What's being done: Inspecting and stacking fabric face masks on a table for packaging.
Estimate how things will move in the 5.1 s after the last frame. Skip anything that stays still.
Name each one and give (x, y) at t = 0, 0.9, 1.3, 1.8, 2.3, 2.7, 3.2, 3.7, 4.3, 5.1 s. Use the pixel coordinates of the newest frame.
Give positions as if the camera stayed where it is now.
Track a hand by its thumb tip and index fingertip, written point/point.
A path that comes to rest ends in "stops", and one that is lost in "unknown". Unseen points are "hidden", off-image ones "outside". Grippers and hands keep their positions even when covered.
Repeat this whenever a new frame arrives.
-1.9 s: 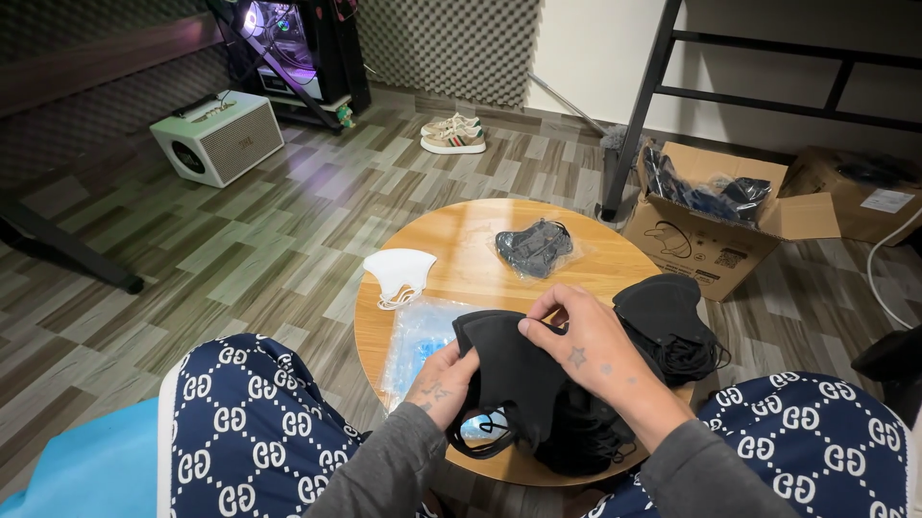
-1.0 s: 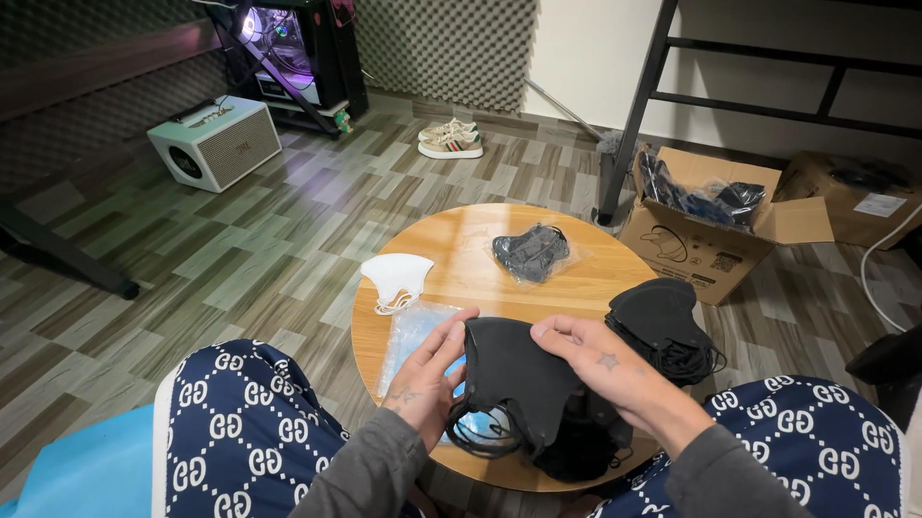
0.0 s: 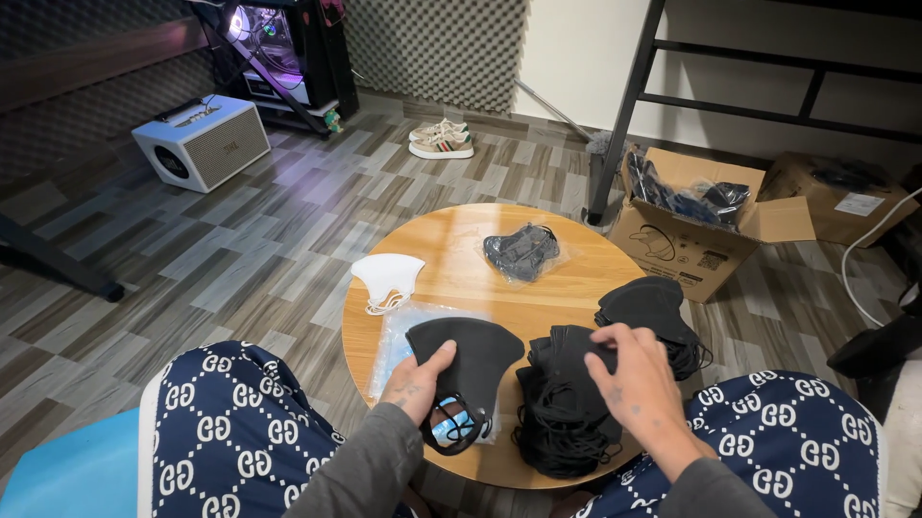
stack of black face masks: (467, 363) (468, 359) (463, 356) (458, 353) (484, 370) (488, 366) (492, 363) (502, 368) (476, 343) (477, 347)
black face mask: (583, 367) (597, 369) (589, 390) (493, 375) hidden hidden hidden hidden hidden hidden
black face mask: hidden hidden hidden hidden hidden hidden hidden hidden (597, 365) (543, 368)
left hand: (453, 342)/(455, 351) (451, 339)/(450, 345) (455, 336)/(448, 343) (478, 333)/(485, 354) (481, 324)/(471, 342) (436, 311)/(462, 300) (453, 302)/(480, 307) (495, 338)/(501, 360) (455, 320)/(466, 331) (473, 329)/(485, 341)
right hand: (588, 357)/(592, 343) (619, 362)/(625, 352) (589, 357)/(579, 355) (499, 339)/(502, 326) (499, 329)/(504, 320) (503, 316)/(492, 337) (511, 305)/(521, 349) (523, 317)/(512, 327) (605, 374)/(625, 342) (540, 331)/(528, 335)

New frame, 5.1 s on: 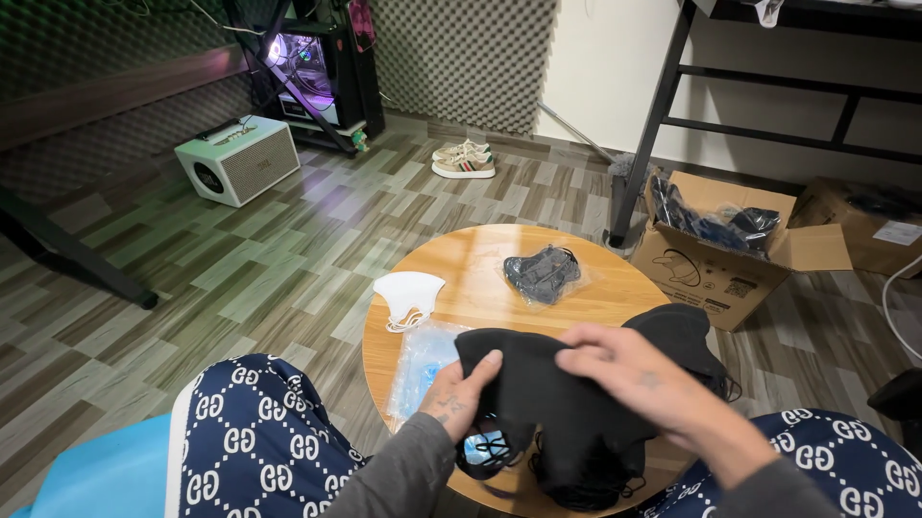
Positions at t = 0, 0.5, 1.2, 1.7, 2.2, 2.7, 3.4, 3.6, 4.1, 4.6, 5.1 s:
stack of black face masks: (498, 368) (507, 386) (529, 395) (525, 394) (495, 368) (487, 361) (493, 365) (484, 357) (502, 381) (514, 384) (526, 392)
black face mask: (566, 394) (523, 389) hidden hidden hidden hidden hidden hidden hidden hidden hidden
black face mask: hidden hidden hidden hidden (604, 396) (617, 389) (625, 408) (561, 412) (515, 381) hidden hidden
left hand: (496, 351)/(507, 362) (499, 344)/(521, 368) (474, 331)/(496, 322) (479, 331)/(518, 351) (494, 351)/(484, 362) (471, 346)/(470, 344) (477, 350)/(481, 354) (484, 353)/(488, 358) (499, 359)/(510, 359) (473, 328)/(511, 352) (466, 334)/(490, 321)
right hand: (564, 356)/(551, 359) (533, 350)/(543, 350) (537, 342)/(531, 369) (522, 342)/(521, 374) (593, 361)/(598, 345) (617, 397)/(638, 360) (623, 354)/(615, 371) (566, 362)/(548, 367) (520, 338)/(528, 337) (524, 337)/(529, 331) (546, 338)/(537, 362)

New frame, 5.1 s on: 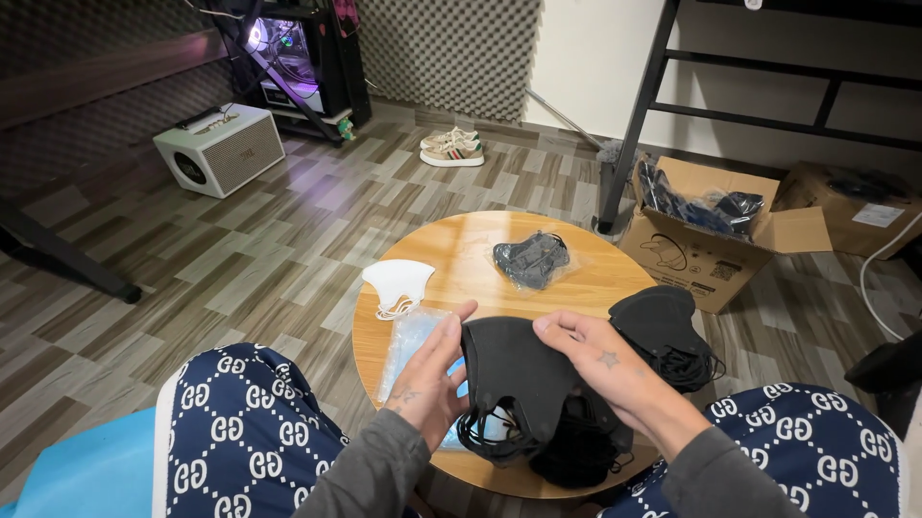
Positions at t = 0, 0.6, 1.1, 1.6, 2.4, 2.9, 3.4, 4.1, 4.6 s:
stack of black face masks: (516, 374) (511, 375) (483, 361) (480, 356) (483, 365) (485, 395) (488, 395) (510, 423) (518, 425)
black face mask: hidden hidden (595, 376) (596, 376) (600, 376) (612, 378) (606, 423) (520, 422) hidden
left hand: (455, 317)/(479, 305) (501, 343)/(514, 364) (471, 344)/(474, 353) (468, 340)/(469, 347) (485, 354)/(471, 361) (487, 383)/(473, 383) (496, 386)/(481, 382) (489, 379)/(486, 392) (455, 391)/(473, 356)
right hand: (534, 320)/(526, 345) (524, 320)/(512, 342) (613, 374)/(622, 353) (606, 385)/(628, 349) (624, 367)/(627, 356) (636, 361)/(636, 347) (616, 377)/(602, 367) (519, 386)/(534, 367) (543, 372)/(526, 377)

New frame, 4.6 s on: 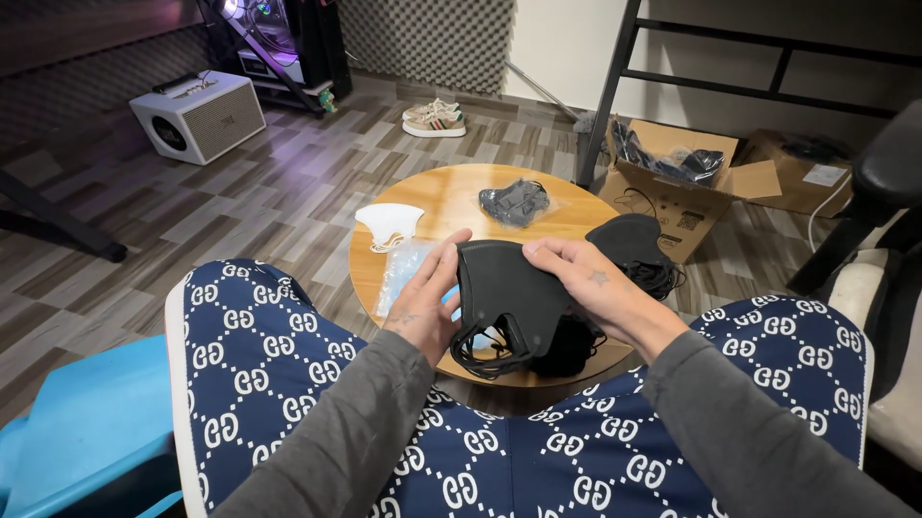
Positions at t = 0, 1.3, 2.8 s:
stack of black face masks: (509, 292) (484, 292) (498, 296)
black face mask: hidden (578, 283) (509, 294)
left hand: (455, 244)/(468, 234) (485, 275)/(467, 285) (487, 260)/(492, 278)
right hand: (529, 251)/(514, 262) (592, 293)/(612, 266) (513, 254)/(513, 260)

